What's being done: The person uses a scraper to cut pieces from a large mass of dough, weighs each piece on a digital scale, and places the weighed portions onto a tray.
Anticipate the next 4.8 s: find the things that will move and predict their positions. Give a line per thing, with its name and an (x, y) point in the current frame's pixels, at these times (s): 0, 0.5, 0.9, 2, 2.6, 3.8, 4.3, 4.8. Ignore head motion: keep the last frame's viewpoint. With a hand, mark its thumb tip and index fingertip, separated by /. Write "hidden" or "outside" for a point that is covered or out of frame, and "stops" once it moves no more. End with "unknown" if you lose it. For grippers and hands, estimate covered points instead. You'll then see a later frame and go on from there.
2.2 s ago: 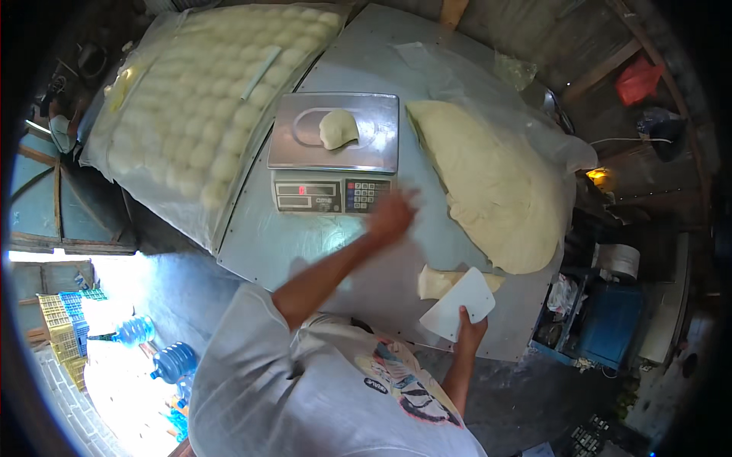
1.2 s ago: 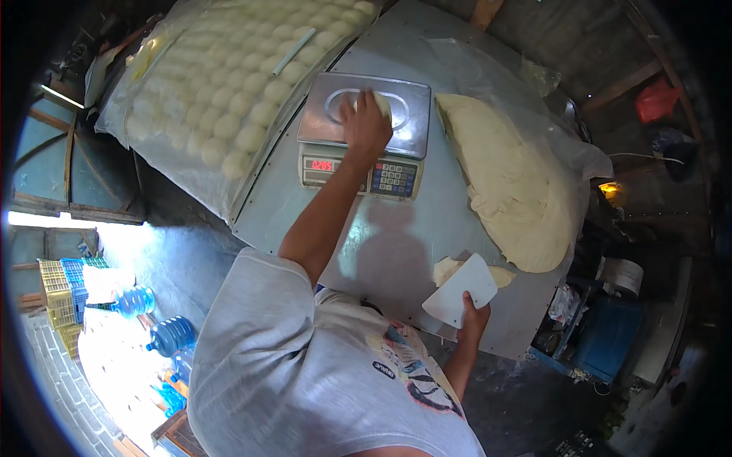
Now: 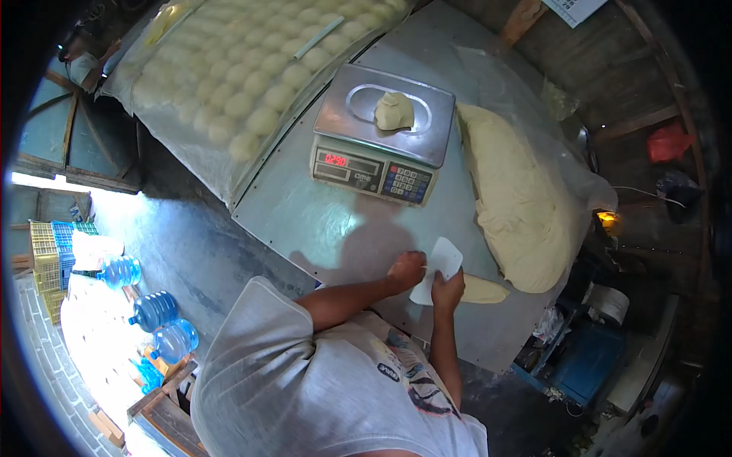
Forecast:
white plastic dough scraper: (437, 270) (443, 286) (467, 291) (486, 299) (499, 321) (473, 287) (464, 262) (476, 306)
strip of dough: (475, 290) (475, 290) (475, 290) (475, 290) hidden (456, 285) (471, 294) (464, 291)
dough portion: (393, 111) (393, 111) (412, 103) hidden hidden hidden hidden hidden
dough portion: hidden hidden hidden hidden hidden hidden (442, 242) (399, 118)
left hand: (423, 265)/(423, 261) (412, 196)/(401, 175) (419, 110)/(406, 88) (444, 289)/(456, 251) unknown
right hand: (437, 271)/(450, 265) (446, 288)/(458, 278) (472, 293)/(479, 284) (492, 303)/(495, 293) (511, 308)/(509, 298) (473, 297)/(483, 287) (465, 269)/(474, 258) (482, 308)/(493, 298)

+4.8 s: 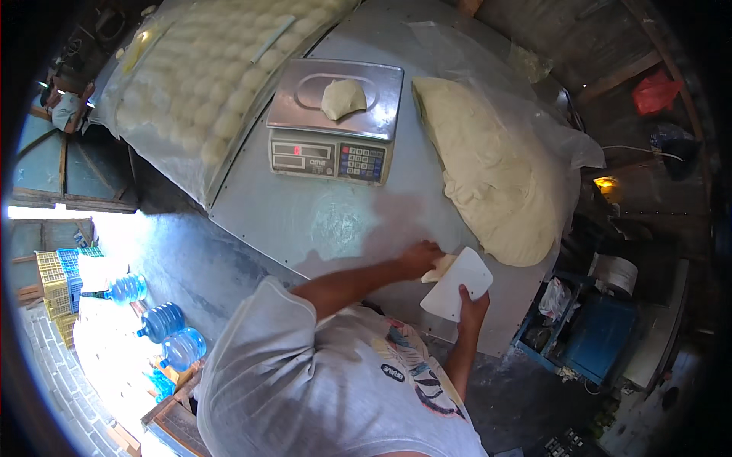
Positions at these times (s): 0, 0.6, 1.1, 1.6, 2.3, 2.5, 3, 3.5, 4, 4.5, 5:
white plastic dough scraper: (456, 284) (414, 261) (470, 289) (441, 261) (432, 267) (415, 240) (414, 250) (425, 261) (426, 238) (470, 289) (506, 304)
strip of dough: (439, 268) (453, 269) (453, 269) (423, 268) (457, 266) (457, 266) (457, 266) (457, 266) (457, 266) (457, 266) (465, 275)
dough portion: (343, 98) (343, 98) (343, 98) (343, 98) (343, 98) (343, 98) (343, 98) (319, 63) hidden hidden hidden
left hand: (433, 258)/(440, 241) (381, 191)/(372, 190) (362, 124)/(343, 98) (420, 260)/(416, 256) (398, 249)/(403, 243) (389, 248)/(390, 239) (363, 193)/(359, 183) (330, 50)/(324, 50) unknown
right hand: (462, 286)/(475, 275) (418, 260)/(425, 247) (475, 290)/(485, 281) (437, 266)/(450, 257) (434, 269)/(442, 259) (412, 250)/(426, 241) (418, 248)/(426, 240) (435, 264)/(447, 255) (434, 238)/(444, 224) (477, 292)/(487, 282) (511, 307)/(516, 299)

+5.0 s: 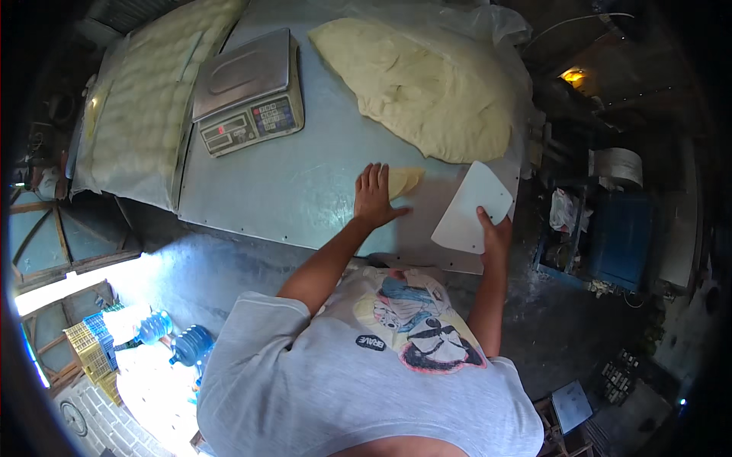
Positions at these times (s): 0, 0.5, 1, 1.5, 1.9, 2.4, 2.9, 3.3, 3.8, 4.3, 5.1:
white plastic dough scraper: (472, 208) (360, 166) (359, 169) (375, 181) (356, 178) (430, 203) (409, 195) (363, 177) (372, 201) (381, 192) (389, 167)
strip of dough: (400, 182) (339, 186) (342, 184) (345, 182) (343, 183) (340, 183) (358, 188) (352, 188) hidden hidden hidden
dough portion: hidden hidden (287, 109) (236, 74) (236, 74) (236, 74) (236, 74) (236, 74) (236, 74) (253, 55) hidden
left hand: (392, 184)/(384, 168) (343, 210)/(332, 178) (294, 124)/(281, 103) (353, 189)/(356, 177) (310, 136)/(297, 123) (296, 114)/(286, 97) (357, 190)/(354, 182) (354, 194)/(351, 186) (272, 124)/(279, 123) (259, 56)/(247, 52) unknown
right hand: (478, 209)/(485, 201) (368, 185)/(376, 169) (359, 168)/(369, 155) (375, 185)/(390, 174) (357, 174)/(365, 163) (435, 200)/(448, 190) (416, 191)/(425, 179) (364, 185)/(377, 173) (377, 197)/(387, 187) (385, 190)/(399, 180) (382, 164)/(393, 151)

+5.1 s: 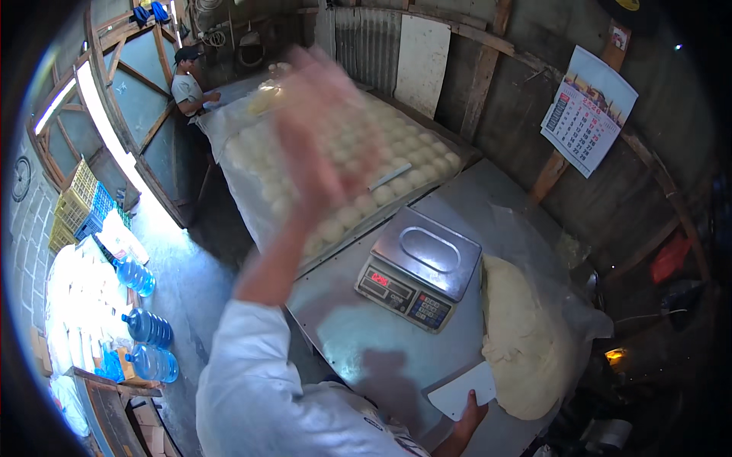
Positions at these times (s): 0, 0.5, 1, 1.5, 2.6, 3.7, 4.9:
white plastic dough scraper: (463, 391) (466, 439) (495, 429) (520, 368) (532, 371) stops
clear plastic sheet: (558, 283) (558, 283) (558, 283) (558, 283) (623, 296) outside hidden
strip of dough: hidden (442, 392) (501, 307) hidden hidden hidden hidden
left hand: (378, 130)/(336, 72) (431, 391)/(439, 383) (488, 314)/(495, 298) (474, 280)/(472, 257) (646, 273)/(645, 270) outside outside
right hand: (462, 387)/(471, 380) (476, 441)/(480, 439) (503, 429)/(506, 425) (523, 375)/(534, 367) (545, 389)/(558, 389) outside/(222, 447) outside

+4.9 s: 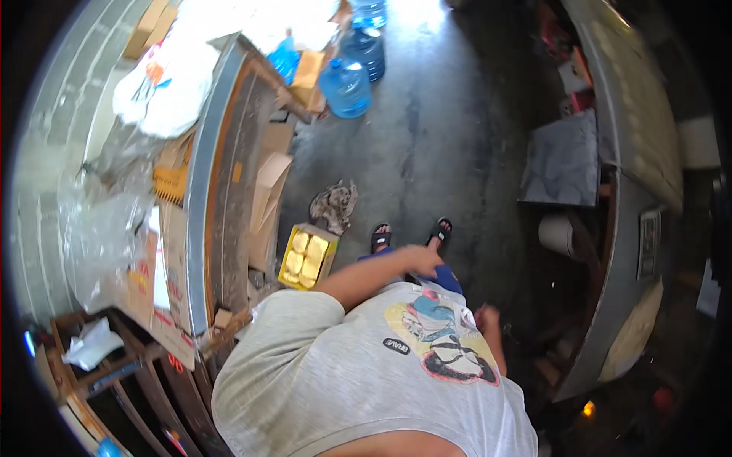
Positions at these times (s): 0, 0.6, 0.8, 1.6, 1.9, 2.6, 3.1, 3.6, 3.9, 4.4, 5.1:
white plastic dough scraper: (628, 343) (628, 343) (628, 343) (627, 346) (652, 317) (646, 339) (639, 359) (628, 347) (644, 321) (634, 287) (643, 296)
large mass of dough: (633, 332) (633, 332) (633, 332) (633, 332) (629, 309) (613, 326) (616, 321) (611, 326) stops
left hand: (429, 272)/(433, 264) (389, 228)/(382, 230) (453, 236)/(448, 239) (648, 280)/(645, 278) (652, 265)/(652, 247) (611, 318)/(596, 321) (605, 319)/(616, 291) (623, 310)/(632, 291) (620, 301)/(623, 292) (619, 289)/(621, 283) (616, 274)/(619, 262)
right hand: (483, 300)/(481, 305) (462, 348)/(460, 350) (508, 352)/(507, 351) (624, 348)/(623, 353) (647, 322)/(649, 322) (617, 285)/(616, 284) (634, 362)/(632, 362) (622, 350)/(618, 354) (637, 325)/(638, 330) (627, 291)/(626, 294) (637, 299)/(637, 302)

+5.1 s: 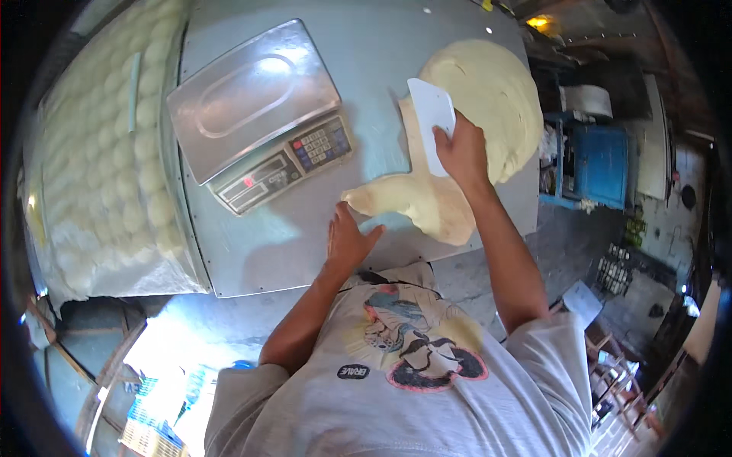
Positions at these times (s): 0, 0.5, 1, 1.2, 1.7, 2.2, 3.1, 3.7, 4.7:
white plastic dough scraper: (432, 122) (401, 160) (359, 231) (363, 211) (415, 249) (362, 230) (360, 210) (376, 240) (393, 246)
dough portion: hidden hidden (357, 247) (354, 235) (247, 116) stops
left hand: (380, 223)/(356, 197) (385, 219)/(380, 192) (359, 260)/(350, 231) (356, 246)/(340, 216) (358, 201)/(353, 176) (304, 201)/(282, 187) (340, 225)/(335, 219) (349, 243)/(347, 228) (363, 242)/(359, 233)
right hand: (436, 131)/(440, 120) (411, 182)/(411, 174) (375, 246)/(377, 235) (369, 229)/(374, 218) (417, 251)/(428, 236) (364, 227)/(370, 213) (367, 218)/(376, 205) (379, 243)/(391, 226) (400, 250)/(410, 233)

